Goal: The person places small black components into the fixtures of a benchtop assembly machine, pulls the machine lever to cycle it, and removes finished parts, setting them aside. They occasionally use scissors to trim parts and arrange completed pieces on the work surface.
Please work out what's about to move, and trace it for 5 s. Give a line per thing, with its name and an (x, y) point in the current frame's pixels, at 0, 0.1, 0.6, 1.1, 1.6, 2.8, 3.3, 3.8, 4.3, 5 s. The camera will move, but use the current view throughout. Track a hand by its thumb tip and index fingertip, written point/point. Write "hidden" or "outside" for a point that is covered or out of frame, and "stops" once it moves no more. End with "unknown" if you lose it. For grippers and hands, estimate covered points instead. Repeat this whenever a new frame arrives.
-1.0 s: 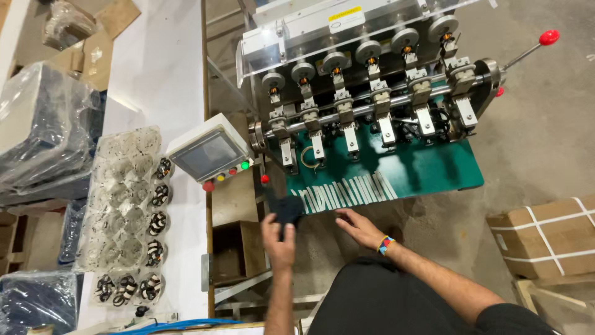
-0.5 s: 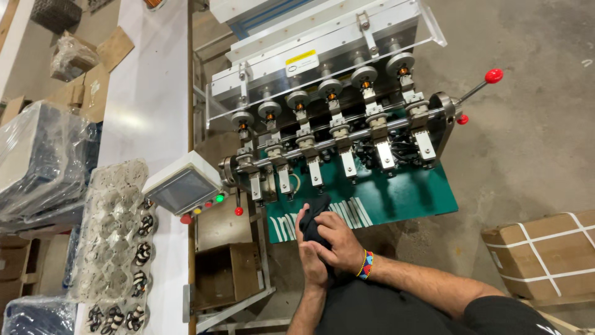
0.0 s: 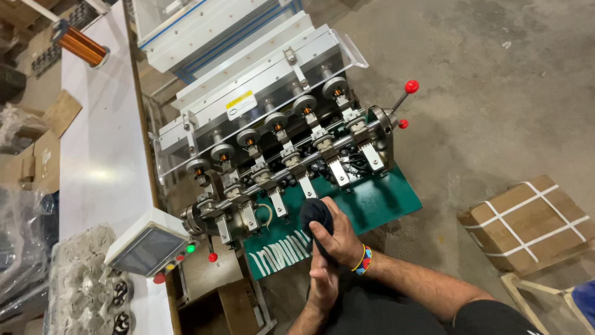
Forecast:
black cloth: (315, 216) (323, 218) (305, 226) (292, 249) (313, 230) (382, 194) (396, 188) (346, 207) (368, 235) (301, 250)
left hand: (309, 272)/(323, 220) (319, 273)/(331, 222) (295, 241)/(292, 229) (267, 237)/(283, 242) (314, 246)/(310, 227) outside (309, 317)/(306, 320) (310, 319)/(307, 324) (303, 288)/(308, 289) (306, 254)/(288, 240)
right hand: (311, 225)/(310, 208) (316, 218)/(316, 214) (309, 216)/(304, 217) (301, 274)/(292, 253) (317, 240)/(311, 222) (385, 198)/(380, 178) (400, 189)/(398, 173) (350, 203)/(335, 196) (369, 234)/(359, 221) (300, 245)/(294, 238)

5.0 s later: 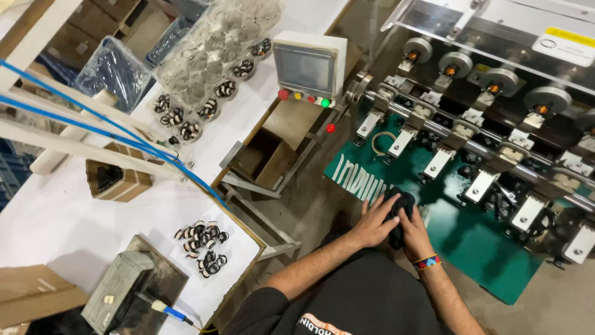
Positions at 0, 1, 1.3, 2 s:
black cloth: (399, 212) (320, 174) (251, 148) (197, 162)
left hand: (401, 221)/(401, 194) (319, 157)/(322, 159) (249, 127)/(242, 130) (309, 201)/(309, 194)
right hand: (400, 207)/(398, 195) (318, 179)/(315, 169) (353, 210)/(351, 191) (375, 274)/(380, 269)

